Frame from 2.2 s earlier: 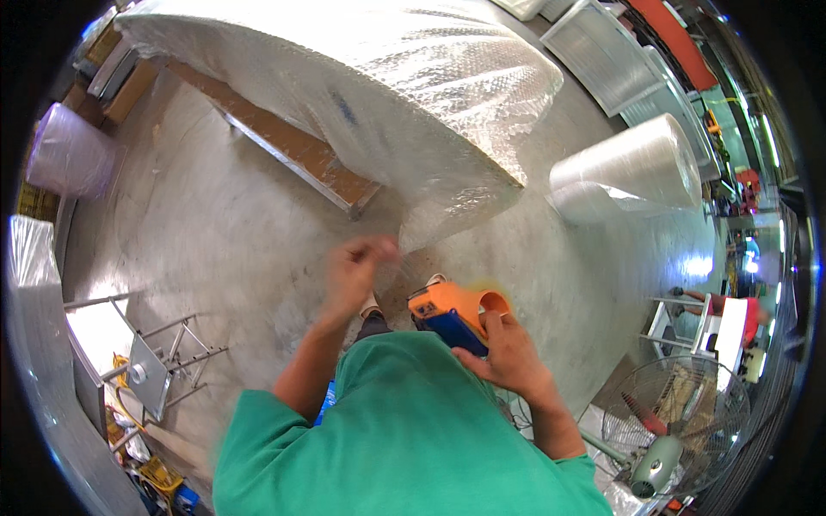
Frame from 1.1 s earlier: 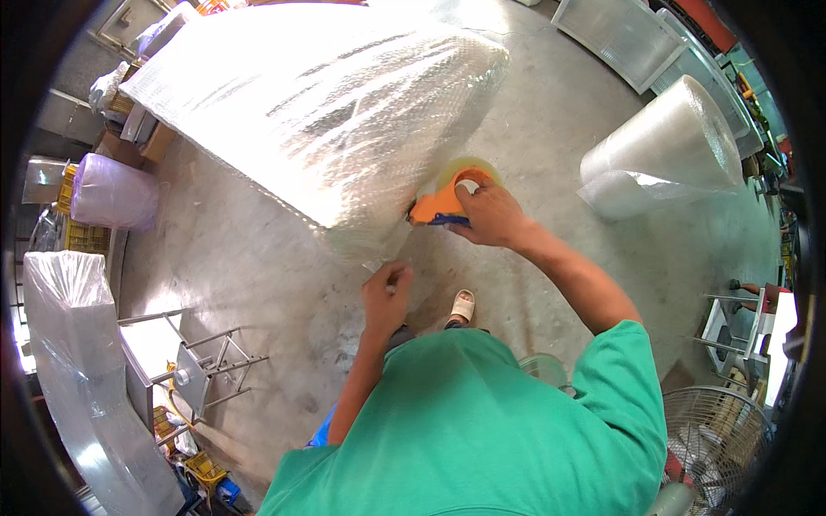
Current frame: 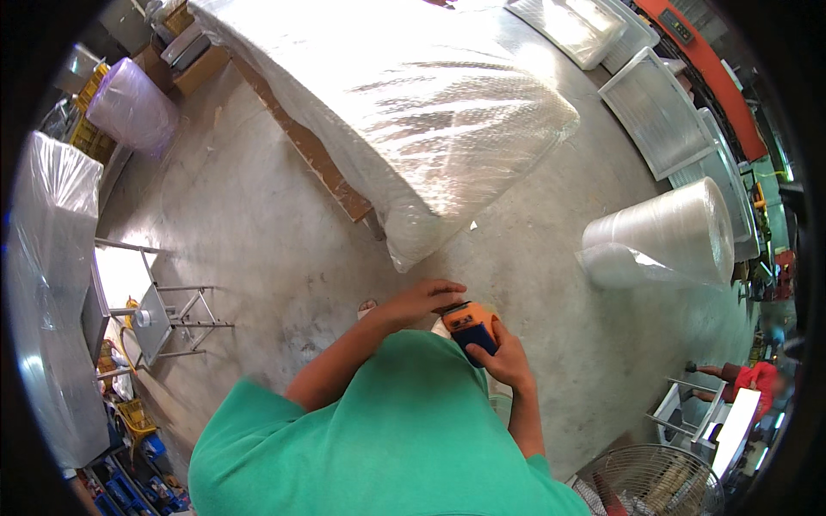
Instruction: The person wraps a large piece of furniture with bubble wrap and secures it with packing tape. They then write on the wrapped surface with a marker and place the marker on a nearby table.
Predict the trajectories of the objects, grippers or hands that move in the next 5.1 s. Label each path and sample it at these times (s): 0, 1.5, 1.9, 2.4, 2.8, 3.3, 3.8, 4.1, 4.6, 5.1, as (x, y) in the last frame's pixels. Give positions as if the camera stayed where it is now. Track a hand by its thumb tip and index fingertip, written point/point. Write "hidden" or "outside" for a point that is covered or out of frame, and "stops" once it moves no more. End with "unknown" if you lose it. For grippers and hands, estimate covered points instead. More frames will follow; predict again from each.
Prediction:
orange and blue tape dispenser: (471, 330) (513, 233) (516, 280) (477, 333) (430, 323) (450, 304) (484, 255) (479, 247) (503, 294) (456, 328)
left hand: (458, 295)/(464, 289) (475, 262)/(465, 237) (477, 223)/(465, 213) (475, 283)/(474, 272) (402, 286)/(406, 288) (398, 209)/(377, 201) (396, 260)/(399, 262) (444, 253)/(439, 246) (450, 230)/(445, 231) (448, 291)/(448, 290)
right hand: (469, 345)/(483, 326) (501, 253)/(531, 241) (527, 275)/(510, 289) (474, 342)/(481, 332) (427, 345)/(453, 325) (435, 321)/(463, 310) (466, 269)/(491, 247) (466, 257)/(490, 248) (505, 287)/(496, 302) (455, 340)/(456, 325)

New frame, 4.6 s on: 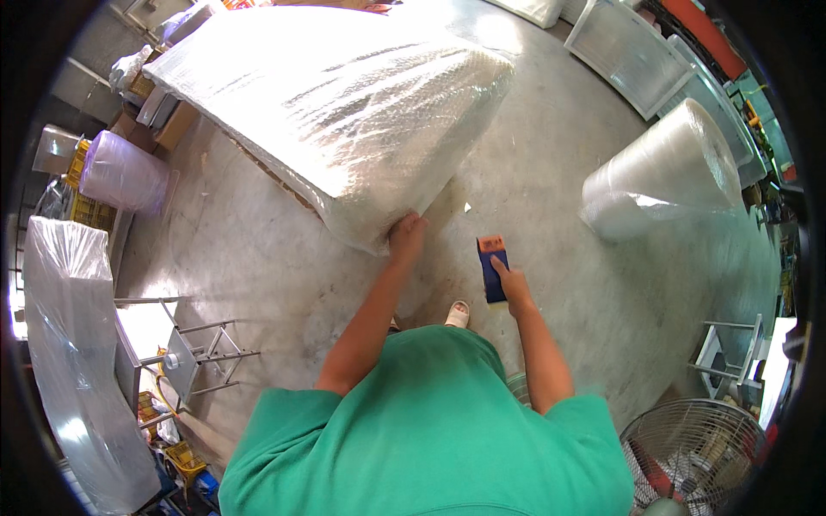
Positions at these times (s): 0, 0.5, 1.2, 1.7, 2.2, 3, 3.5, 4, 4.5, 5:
orange and blue tape dispenser: (493, 267) (443, 310) (427, 261) (406, 249) (414, 265) (467, 304) (454, 325) (326, 305) (332, 239) (347, 238)
left hand: (422, 215)/(421, 217) (424, 274)/(428, 274) (406, 205)/(406, 198) (396, 226)/(409, 200) (383, 254)/(396, 221) (390, 237)/(405, 223) (400, 305)/(404, 294) (326, 275)/(333, 279) (321, 193)/(321, 190) (336, 182)/(327, 151)
right hand: (493, 260)/(489, 276) (441, 322)/(445, 307) (430, 273)/(424, 257) (406, 247)/(405, 252) (408, 263)/(423, 271) (456, 305)/(475, 303) (451, 327)/(461, 328) (310, 313)/(342, 297) (322, 237)/(339, 240) (337, 238)/(345, 243)

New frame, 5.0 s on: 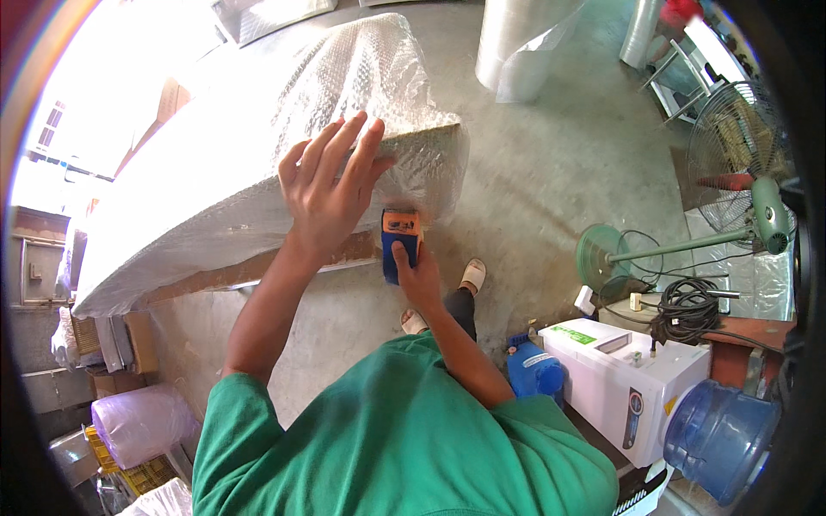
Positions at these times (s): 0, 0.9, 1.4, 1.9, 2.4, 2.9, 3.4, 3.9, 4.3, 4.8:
orange and blue tape dispenser: (401, 244) (389, 262) (491, 289) (478, 277) (287, 313) (165, 376) (121, 355) (95, 312) (110, 317) (148, 314)
left hand: (386, 167)/(372, 128) (422, 227)/(428, 224) (436, 216)/(440, 210) (353, 282)/(351, 276) (240, 373)/(249, 368) (145, 378)/(154, 370) (107, 345)/(109, 342) (78, 300)/(77, 298) (81, 298)/(85, 290) (80, 302)/(84, 295)
right hand: (397, 248)/(399, 253) (407, 260)/(406, 246) (505, 267)/(487, 268) (471, 262)/(480, 267) (279, 321)/(292, 312) (166, 383)/(168, 372) (119, 362)/(125, 351) (91, 312)/(101, 316) (104, 314)/(114, 317) (141, 311)/(153, 314)

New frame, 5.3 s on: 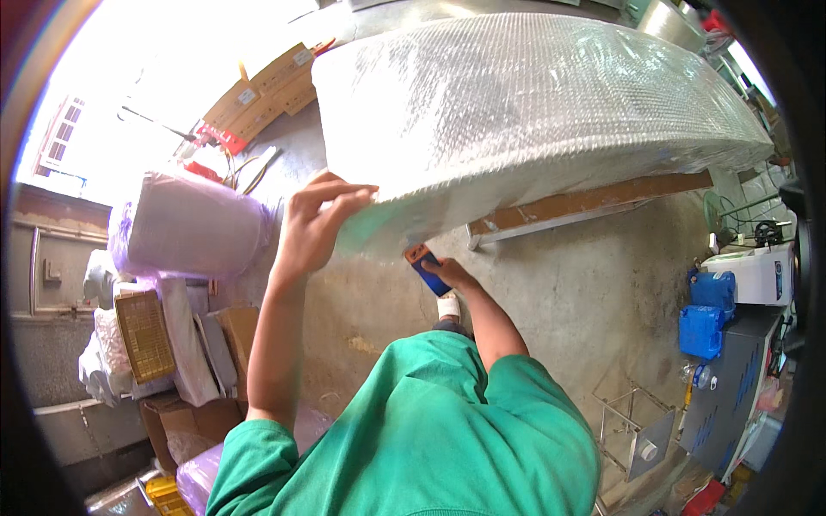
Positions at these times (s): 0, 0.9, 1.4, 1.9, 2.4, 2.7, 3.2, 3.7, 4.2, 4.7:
orange and blue tape dispenser: (429, 268) (429, 303) (465, 344) (498, 365) (556, 383) (575, 429) (653, 409) (746, 379) (781, 348) (786, 351)
left hand: (363, 197)/(369, 189) (362, 191)/(378, 176) (421, 128)/(437, 89) (474, 180)/(487, 144) (603, 344)/(605, 326) (697, 335)/(706, 322) (674, 369)/(668, 353) (704, 360)/(696, 354) (722, 300)/(716, 300) (710, 334)/(703, 329)
right hand: (420, 263)/(425, 273) (434, 287)/(424, 302) (488, 348)/(475, 340) (514, 365)/(505, 357) (562, 381)/(548, 377) (584, 435)/(572, 426) (657, 410)/(646, 409) (747, 379)/(742, 379) (780, 341)/(779, 349) (783, 359)/(783, 361)

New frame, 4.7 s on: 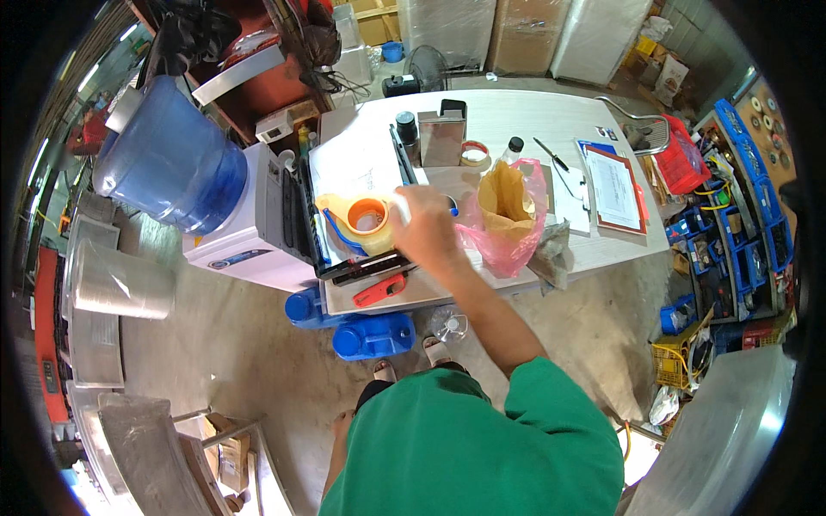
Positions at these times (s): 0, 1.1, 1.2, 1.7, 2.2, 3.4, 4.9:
marker with blue cap: (320, 239) hidden hidden hidden hidden (97, 357) (85, 445)
left hand: (353, 410)/(351, 411) (373, 411)/(374, 412) (372, 416)/(374, 417) (345, 429)/(352, 431) (305, 408)/(312, 410) (100, 363)/(109, 361) (125, 441)/(130, 444)
right hand: (391, 208)/(399, 193) (334, 240)/(334, 225) (350, 244)/(343, 225) (365, 225)/(350, 209) (317, 210)/(331, 201) (103, 362)/(110, 355) (124, 456)/(127, 460)

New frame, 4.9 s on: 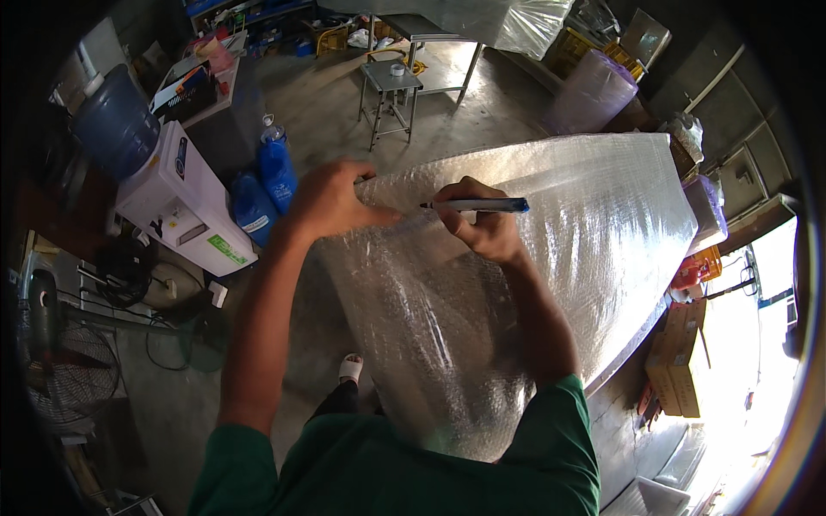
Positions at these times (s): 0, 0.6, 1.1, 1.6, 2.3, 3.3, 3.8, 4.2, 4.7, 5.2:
marker with blue cap: (478, 205) (468, 207) (483, 205) (488, 201) (518, 188) (514, 196) (529, 191) (534, 190) stops
right hand: (442, 213)/(441, 199) (435, 218)/(435, 202) (450, 214)/(450, 198) (454, 207)/(456, 193) (482, 188)/(482, 176) (489, 197)/(488, 185) (500, 194)/(501, 182) (503, 193)/(502, 182) (507, 189)/(505, 179) (511, 187)/(510, 179)

